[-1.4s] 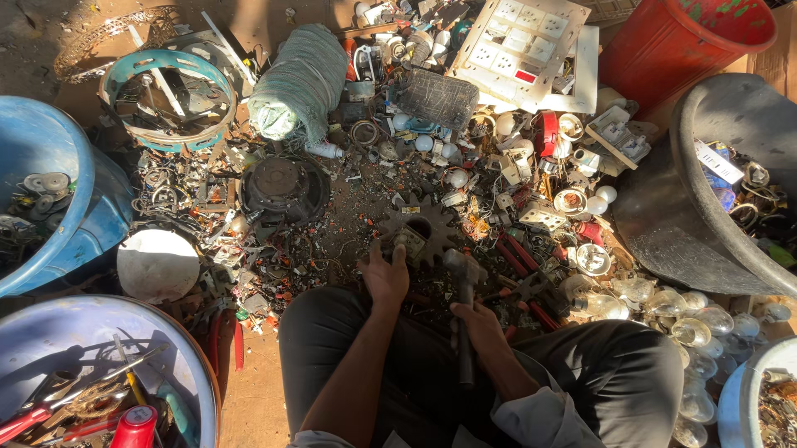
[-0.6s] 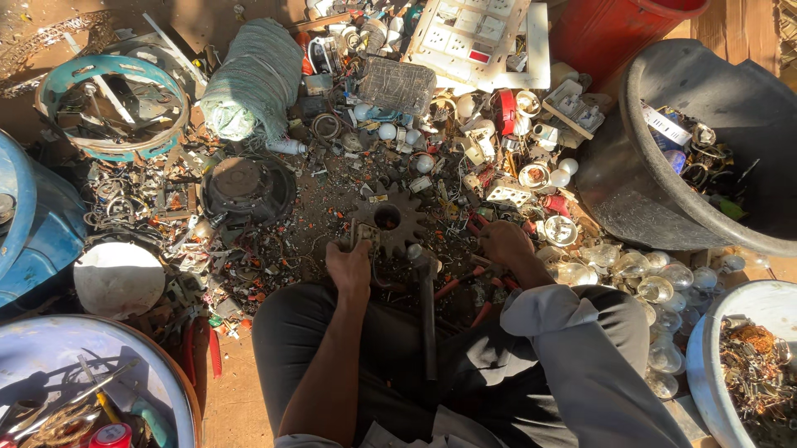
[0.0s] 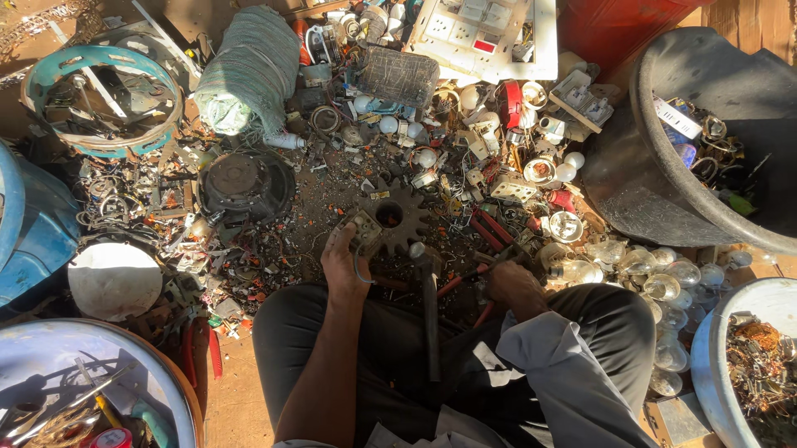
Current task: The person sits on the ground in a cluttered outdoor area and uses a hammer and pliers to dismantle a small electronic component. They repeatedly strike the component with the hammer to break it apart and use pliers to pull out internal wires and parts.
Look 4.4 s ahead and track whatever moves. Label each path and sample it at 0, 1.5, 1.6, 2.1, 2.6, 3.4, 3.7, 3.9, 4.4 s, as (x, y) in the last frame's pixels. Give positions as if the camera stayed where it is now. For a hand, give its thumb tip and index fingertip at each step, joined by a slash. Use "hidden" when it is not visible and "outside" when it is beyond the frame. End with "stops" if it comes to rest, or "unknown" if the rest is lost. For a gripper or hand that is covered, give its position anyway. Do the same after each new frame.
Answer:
red and black handled pliers: (483, 279) (411, 309) (410, 310) (414, 309) (412, 317) (411, 317) (420, 306) (424, 300) (447, 291)
small wired electrical component: (362, 231) (372, 246) (371, 246) (376, 251) (373, 252) (377, 256) (380, 267) (379, 275) (385, 280)
short grey wire: (359, 269) (363, 291) (361, 291) (360, 294) (361, 292) (360, 293) (370, 300) (390, 293) (399, 280)
left hand: (348, 226)/(351, 220) (368, 237)/(379, 224) (370, 237)/(381, 225) (377, 238)/(387, 229) (371, 233)/(382, 228) (379, 239)/(390, 231) (393, 245)/(396, 244) (382, 245)/(382, 268) (390, 240)/(398, 272)
right hand: (478, 273)/(493, 272) (440, 348)/(415, 331) (439, 348)/(419, 334) (438, 348)/(428, 325) (441, 351)/(418, 332) (446, 346)/(414, 333) (442, 329)/(431, 309) (449, 313)/(443, 295) (470, 306)/(463, 283)

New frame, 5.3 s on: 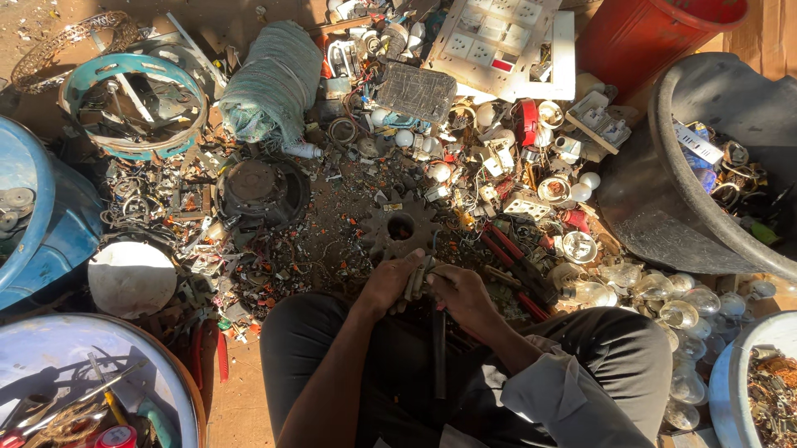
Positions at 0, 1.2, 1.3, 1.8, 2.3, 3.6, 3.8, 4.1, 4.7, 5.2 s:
metal hammer: (440, 327) (440, 327) (440, 327) (440, 327) (440, 327) (440, 327) (440, 327) (440, 327) (429, 305) (421, 231)
red and black handled pliers: hidden hidden hidden (457, 312) (457, 312) (457, 312) (457, 312) (441, 295) (498, 269) (498, 269)
small wired electrical component: (417, 279) (421, 280) (420, 282) (424, 289) (426, 305) (399, 256) (382, 257) (375, 246) stops
short grey wire: (430, 266) (442, 273) (442, 274) (441, 271) (448, 267) (589, 107) hidden hidden hidden hidden
left hand: (419, 251)/(419, 286) (419, 251)/(421, 292) (419, 251)/(419, 292) (428, 259)/(423, 297) (444, 273)/(447, 297) (383, 241)/(389, 237) (370, 246)/(368, 236) (386, 264)/(355, 238) (387, 257)/(365, 236) (388, 258)/(367, 236)
right hand: (428, 276)/(427, 285) (435, 279)/(432, 279) (436, 280)/(434, 279) (449, 261)/(439, 272) (454, 262)/(447, 255) (587, 102)/(583, 90) (456, 269)/(463, 253) (435, 323)/(447, 286) (419, 314)/(429, 317) (422, 263)/(421, 245)

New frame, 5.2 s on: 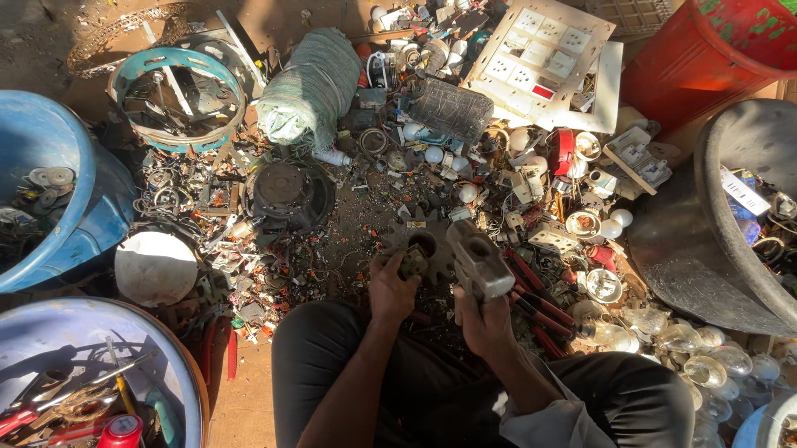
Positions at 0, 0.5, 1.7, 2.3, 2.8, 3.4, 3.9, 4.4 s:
metal hammer: (477, 274) (445, 274) (466, 262) (449, 284) (455, 287) (449, 278) (453, 271) (456, 273)
left hand: (418, 276)/(400, 251) (418, 280)/(400, 255) (413, 280)/(401, 253) (423, 281)/(392, 255) (410, 275)/(412, 237) (415, 286)/(405, 255) (419, 282)/(397, 256) (419, 283)/(398, 256)
right hand: (458, 290)/(457, 271) (441, 284)/(449, 293) (462, 285)/(459, 286) (449, 297)/(448, 310) (453, 296)/(451, 313) (448, 291)/(449, 301) (457, 292)/(456, 298) (457, 295)/(454, 299)

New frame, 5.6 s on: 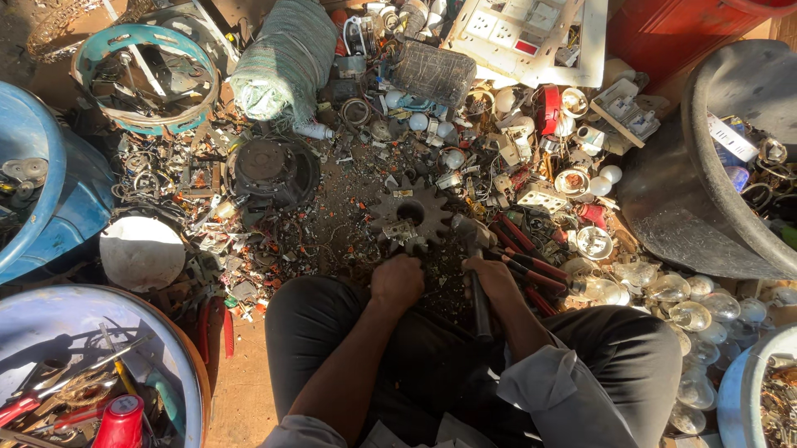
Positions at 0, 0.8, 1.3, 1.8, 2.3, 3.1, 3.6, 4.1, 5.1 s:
metal hammer: (476, 268) (479, 272) (477, 276) (475, 278) (464, 263) (464, 263) (464, 263) (472, 273) (423, 237)
small wired electrical component: (405, 253) (424, 257) (417, 258) (401, 266) (367, 247) (337, 252) (383, 231) (402, 234) (391, 231)
left hand: (416, 273)/(411, 272) (434, 281)/(433, 280) (414, 259)/(423, 254) (403, 245)/(390, 254) (341, 230)/(366, 229) (316, 228)/(328, 230) (384, 232)/(376, 220) (396, 241)/(389, 227) (394, 237)/(392, 229)
right hand: (466, 262)/(464, 274) (462, 279)/(478, 278) (463, 278)/(481, 269) (461, 273)/(481, 257) (434, 262)/(437, 262) (400, 272)/(409, 266) (578, 266)/(578, 263) (452, 284)/(466, 290) (446, 279)/(453, 241)

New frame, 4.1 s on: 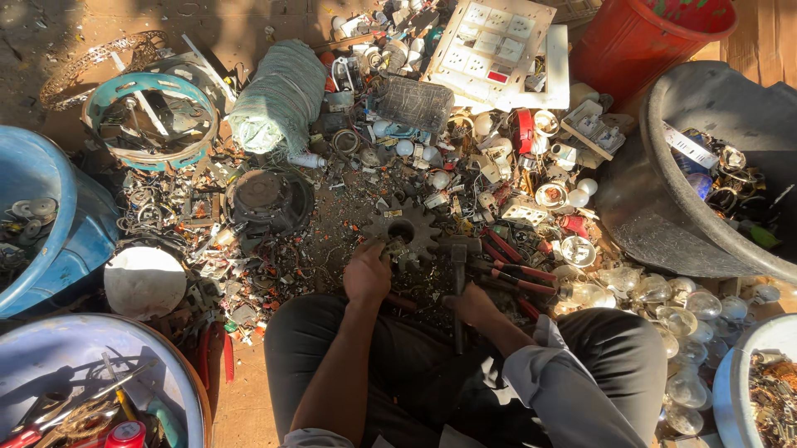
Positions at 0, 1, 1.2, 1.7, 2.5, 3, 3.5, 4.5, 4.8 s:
metal hammer: (460, 280) (412, 247) (421, 236) (459, 281) (461, 291) stops
small wired electrical component: (392, 250) (381, 248) (385, 250) (383, 264) (382, 252) (346, 229) (347, 227) (384, 238) (406, 250)
small metal contact pieces: hidden hidden hidden hidden (392, 235) (393, 231) (397, 225) (541, 301) outside
left hand: (387, 257)/(379, 244) (385, 253)/(382, 245) (388, 257)/(380, 247) (385, 275)/(378, 268) (376, 249)/(379, 247) (338, 236)/(336, 233) (342, 235)/(340, 233) (375, 243)/(376, 241) (396, 251)/(396, 248)
right hand: (443, 295)/(458, 301) (437, 289)/(441, 252) (433, 283)/(445, 246) (449, 295)/(455, 295) (397, 235)/(402, 238) (396, 234)/(402, 240) (398, 224)/(396, 222) (558, 299)/(544, 289) outside

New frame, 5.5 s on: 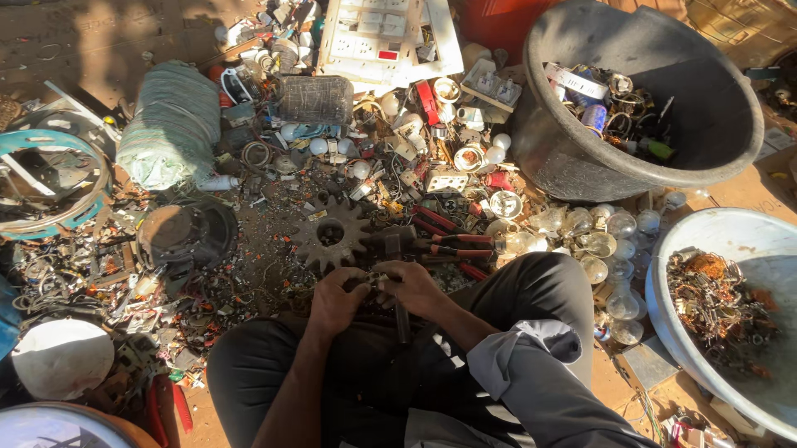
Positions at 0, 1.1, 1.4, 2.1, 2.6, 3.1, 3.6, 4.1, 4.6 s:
small wired electrical component: (376, 283) (339, 260) (337, 260) (334, 268) (344, 263) (336, 274) (324, 269) (322, 265) (314, 264)
small cream switch piece: hidden hidden hidden (420, 208) (389, 236) (403, 266) hidden hidden hidden
left hand: (369, 285)/(364, 273) (348, 264)/(343, 271) (343, 260)/(342, 270) (345, 267)/(342, 266) (355, 264)/(355, 257) (349, 278)/(337, 257) (333, 269)/(327, 259) (333, 266)/(328, 257) (324, 263)/(318, 259)
right hand: (377, 282)/(371, 268) (461, 205)/(463, 200) (440, 205)/(443, 207) (425, 217)/(426, 202) (392, 238)/(395, 237) (416, 270)/(420, 256) (696, 373)/(696, 372) (567, 245)/(572, 232) (442, 194)/(448, 179)

